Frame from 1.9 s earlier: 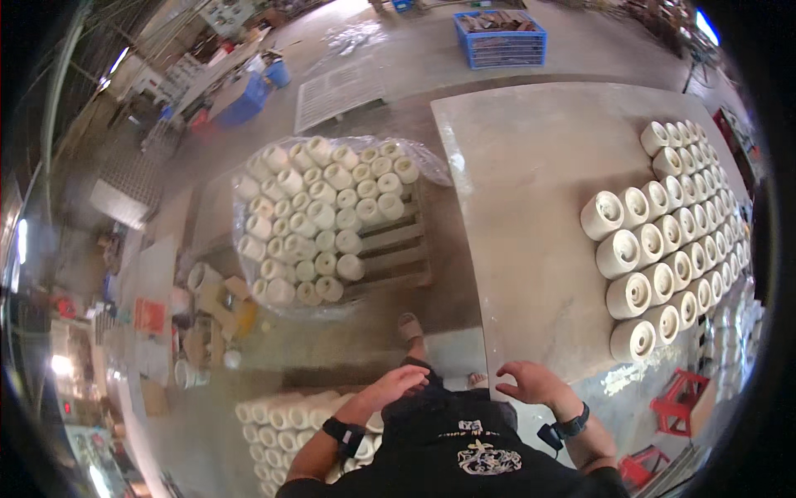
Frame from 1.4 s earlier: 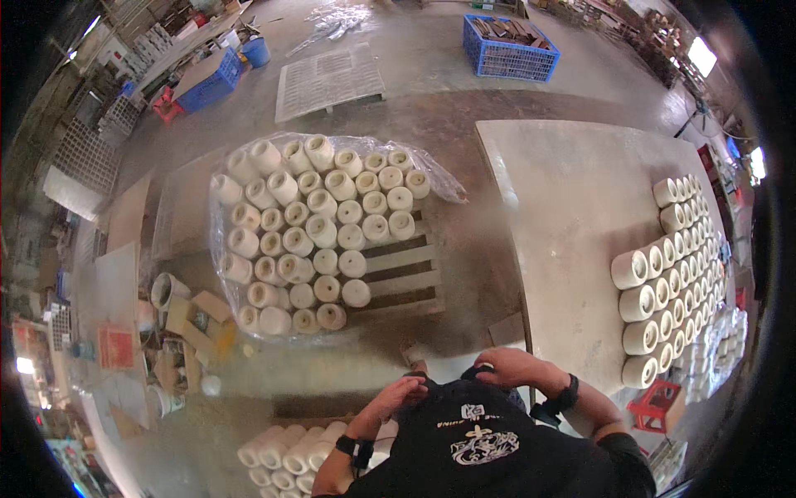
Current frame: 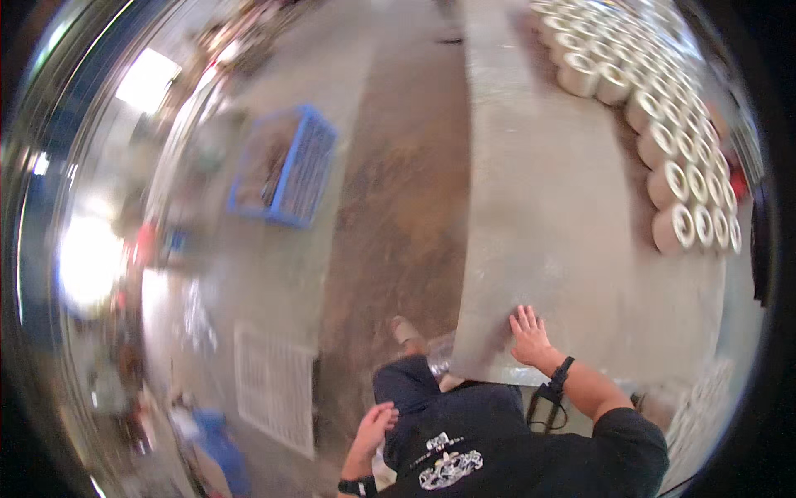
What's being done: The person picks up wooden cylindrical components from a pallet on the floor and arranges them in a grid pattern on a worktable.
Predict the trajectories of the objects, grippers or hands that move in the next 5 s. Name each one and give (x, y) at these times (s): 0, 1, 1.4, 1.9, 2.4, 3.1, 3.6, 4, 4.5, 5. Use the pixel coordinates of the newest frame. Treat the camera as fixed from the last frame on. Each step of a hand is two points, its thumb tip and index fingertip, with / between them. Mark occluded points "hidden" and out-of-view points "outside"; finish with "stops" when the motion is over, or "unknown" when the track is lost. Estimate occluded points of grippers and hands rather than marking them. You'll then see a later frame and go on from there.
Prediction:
cream cylindrical pot: (416, 425) (416, 425) (416, 425) (416, 425) (416, 425) (417, 424) (419, 446) (411, 442) (417, 438) (416, 432)
cream cylindrical pot: (422, 399) (422, 399) (422, 399) (422, 399) (422, 399) (421, 399) (401, 412) (390, 402) (391, 399) (392, 392)
left hand: (389, 411)/(393, 407) (404, 233)/(412, 234) (406, 269)/(408, 266) (420, 324)/(425, 320) (347, 199)/(348, 195) (391, 309)/(392, 300) (399, 385)/(409, 402) (402, 378)/(406, 384) (400, 375)/(401, 379) (401, 365)/(402, 368)
right hand: (514, 347)/(516, 315) (458, 419)/(456, 421) (397, 394)/(396, 394) (346, 388)/(343, 388) (413, 387)/(410, 402) (409, 382)/(409, 392) (397, 382)/(402, 389) (392, 377)/(402, 386) (396, 375)/(405, 383) (396, 374)/(408, 383)

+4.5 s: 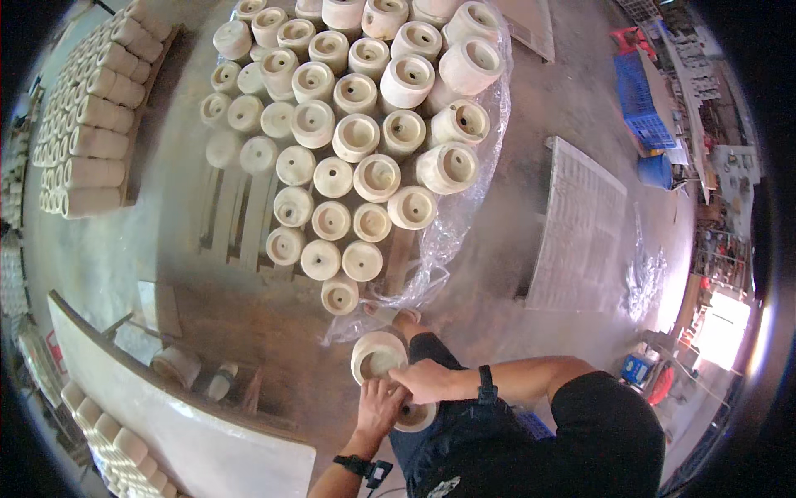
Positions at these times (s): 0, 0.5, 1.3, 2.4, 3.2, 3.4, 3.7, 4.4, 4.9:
cream cylindrical pot: (378, 359) (381, 353) (290, 431) outside outside outside outside outside outside
cream cylindrical pot: (413, 408) (411, 405) (359, 432) (370, 488) outside outside outside outside outside
cream cylindrical pot: (448, 167) (448, 167) (448, 167) (454, 192) (362, 434) (352, 469) (347, 496) outside outside
cream cylindrical pot: (460, 124) (460, 124) (460, 124) (461, 139) (293, 428) (293, 467) (300, 494) outside outside
left hand: (402, 398)/(402, 390) (401, 395)/(402, 386) (332, 457)/(318, 449) outside outside outside outside outside outside
right hand: (408, 395)/(399, 377) (409, 391)/(396, 371) (476, 164)/(489, 131) (469, 171)/(466, 153) (343, 414)/(312, 408) (330, 460)/(302, 455) (325, 491)/(303, 485) outside outside

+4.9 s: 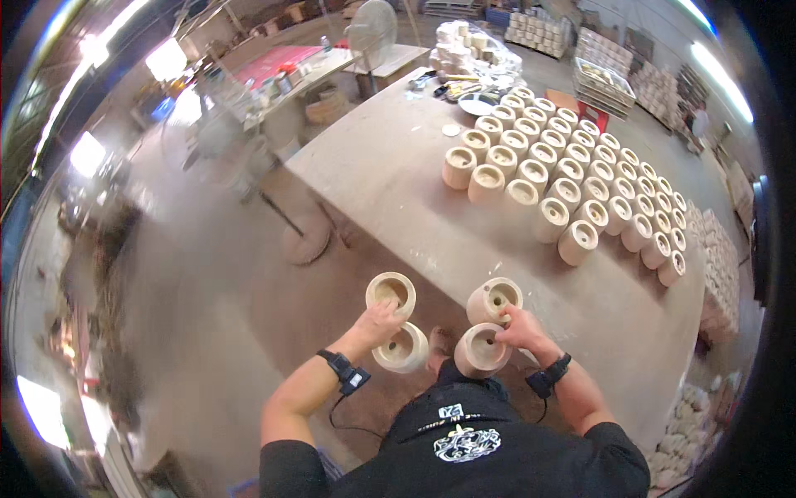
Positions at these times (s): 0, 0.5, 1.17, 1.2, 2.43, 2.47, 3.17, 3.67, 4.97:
cream cylindrical pot: (391, 296) (416, 212) (443, 195) (443, 195) (441, 196) (441, 196) (442, 194) stops
cream cylindrical pot: (400, 347) (403, 251) (416, 220) (416, 220) (415, 221) (415, 221) (415, 219) (416, 206) (417, 210)
cream cylindrical pot: (483, 350) (450, 284) (445, 251) (445, 251) (444, 248) (444, 248) (444, 246) stops
cream cylindrical pot: (495, 301) (473, 242) (471, 220) stops
left hand: (398, 328)/(404, 318) (406, 246)/(412, 238) (427, 228)/(440, 221) (426, 229)/(440, 222) (423, 227)/(436, 220) (423, 227)/(436, 221) (424, 225)/(437, 219) (401, 235)/(414, 202) (436, 298)/(465, 289)
right hand: (497, 337)/(501, 316) (462, 278)/(470, 263) (459, 252)/(466, 240) (459, 252)/(465, 240) (462, 250)/(467, 238) (462, 250)/(467, 238) (460, 252)/(472, 236) (441, 363)/(452, 368) (410, 414)/(408, 416)

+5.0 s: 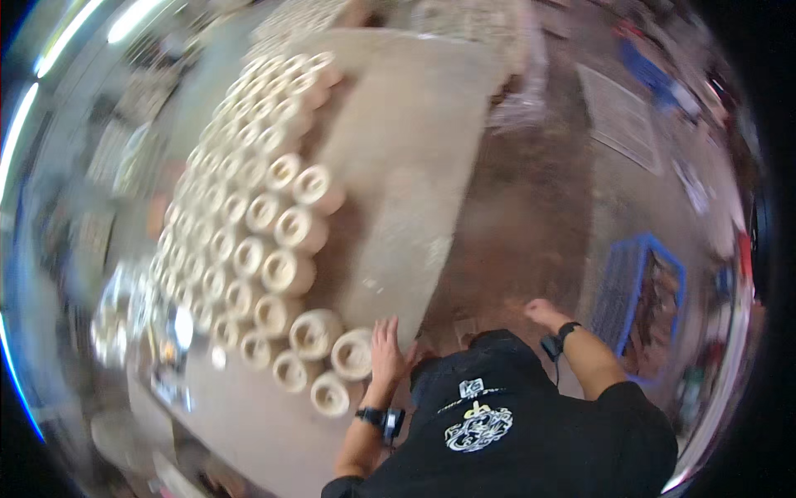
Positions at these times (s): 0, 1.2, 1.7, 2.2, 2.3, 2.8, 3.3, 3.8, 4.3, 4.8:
cream cylindrical pot: hidden hidden hidden (502, 46) (502, 46) (502, 46) (502, 46) (502, 55) (501, 57) (525, 57)
cream cylindrical pot: hidden hidden hidden (504, 66) (504, 66) (504, 66) (504, 66) (521, 71) (520, 73) (545, 73)
cream cylindrical pot: hidden (520, 52) (520, 52) (520, 52) (520, 52) (520, 52) (520, 52) (525, 50) (526, 46) (540, 33)
cream cylindrical pot: hidden (526, 45) (526, 45) (526, 45) (526, 45) (526, 45) (526, 45) (525, 40) (524, 36) (531, 24)
left hand: (418, 345)/(399, 319) (539, 179)/(532, 177) (532, 140)/(529, 141) (501, 153)/(503, 160) (505, 142)/(506, 150) (522, 64)/(518, 69) (522, 59)/(513, 57) (517, 67)/(512, 63) (516, 68)/(513, 67) (541, 69)/(533, 69)
right hand: (527, 313)/(528, 312) (556, 310)/(557, 308) (593, 251)/(594, 251) (609, 127)/(607, 130) (606, 116)/(605, 119) (570, 68)/(572, 71) (529, 64)/(528, 61) (533, 66)/(533, 61) (534, 61)/(533, 58) (547, 51)/(542, 48)

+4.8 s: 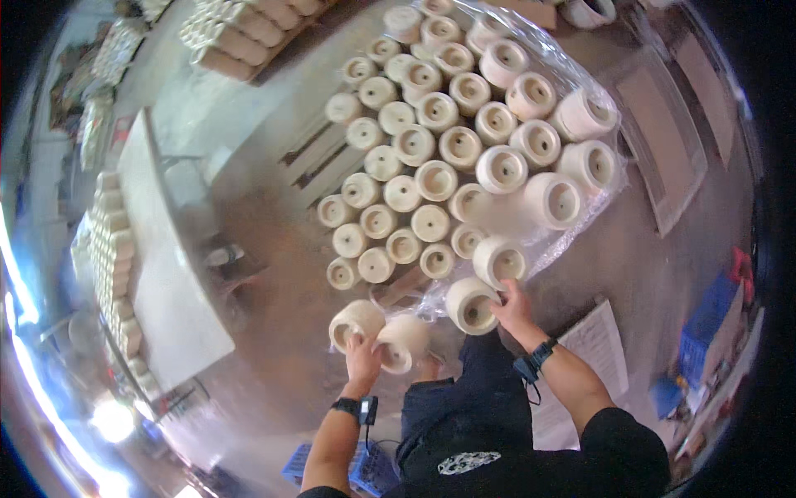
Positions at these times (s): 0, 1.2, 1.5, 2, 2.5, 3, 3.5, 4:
cream cylindrical pot: (356, 326) (300, 470) (262, 466) (196, 423) (156, 381) (146, 357) stops
cream cylindrical pot: (402, 344) (318, 452) (280, 452) (220, 424) (178, 392) (166, 373) (169, 366) (163, 370)
cream cylindrical pot: (473, 305) (263, 407) (232, 415) (197, 405) (174, 386) (161, 372) (164, 365) (163, 364)
cream cylindrical pot: (500, 261) (231, 387) (203, 399) (174, 388) (154, 368) (143, 355) (145, 347) (146, 345)
left hand: (379, 349)/(375, 334) (309, 461)/(307, 458) (274, 461)/(270, 456) (211, 427)/(208, 423) (169, 390)/(167, 387) (158, 369)/(157, 366) (162, 363)/(160, 358) (158, 367)/(151, 360)
right hand: (491, 302)/(502, 281) (264, 384)/(253, 368) (230, 398)/(222, 384) (195, 392)/(189, 379) (173, 376)/(168, 363) (160, 365)/(156, 356) (162, 359)/(154, 345) (172, 379)/(166, 368)

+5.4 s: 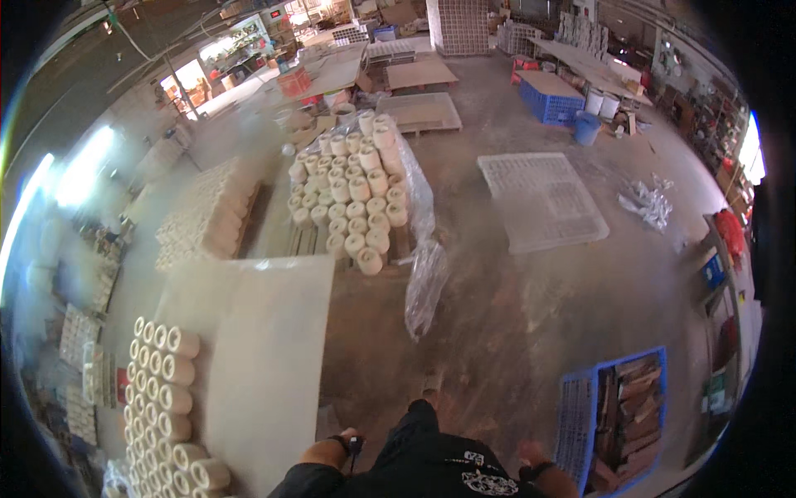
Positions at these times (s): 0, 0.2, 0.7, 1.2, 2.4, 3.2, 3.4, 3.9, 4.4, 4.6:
cream cylindrical pot: hidden (384, 132) (384, 132) (384, 132) (384, 132) (383, 137) (384, 138) (385, 139) (416, 148) (457, 160)
cream cylindrical pot: hidden (383, 118) (383, 118) (383, 118) (383, 118) (382, 123) (383, 124) (384, 125) (408, 135) (437, 155)
cream cylindrical pot: hidden (368, 115) (368, 115) (368, 115) (368, 115) (368, 115) (368, 115) (371, 123) (392, 116) (408, 129)
clear plastic sheet: (417, 187) (417, 187) (417, 187) (417, 187) (417, 187) (367, 139) (358, 126) stops
left hand: (367, 436)/(366, 440) (389, 382)/(385, 381) (430, 296)/(427, 298) (413, 282)/(412, 285) (388, 140)/(377, 146) (391, 137)/(391, 147) (392, 138)/(392, 147) (391, 140)/(389, 147) (422, 148)/(426, 156) (453, 162)/(460, 172)
right hand: (513, 451)/(515, 449) (517, 452)/(518, 451) (535, 365)/(533, 366) (547, 254)/(548, 252) (393, 124)/(387, 126) (404, 122)/(402, 125) (383, 121)/(376, 119) (373, 123)/(370, 125) (395, 117)/(393, 121) (410, 134)/(405, 139)

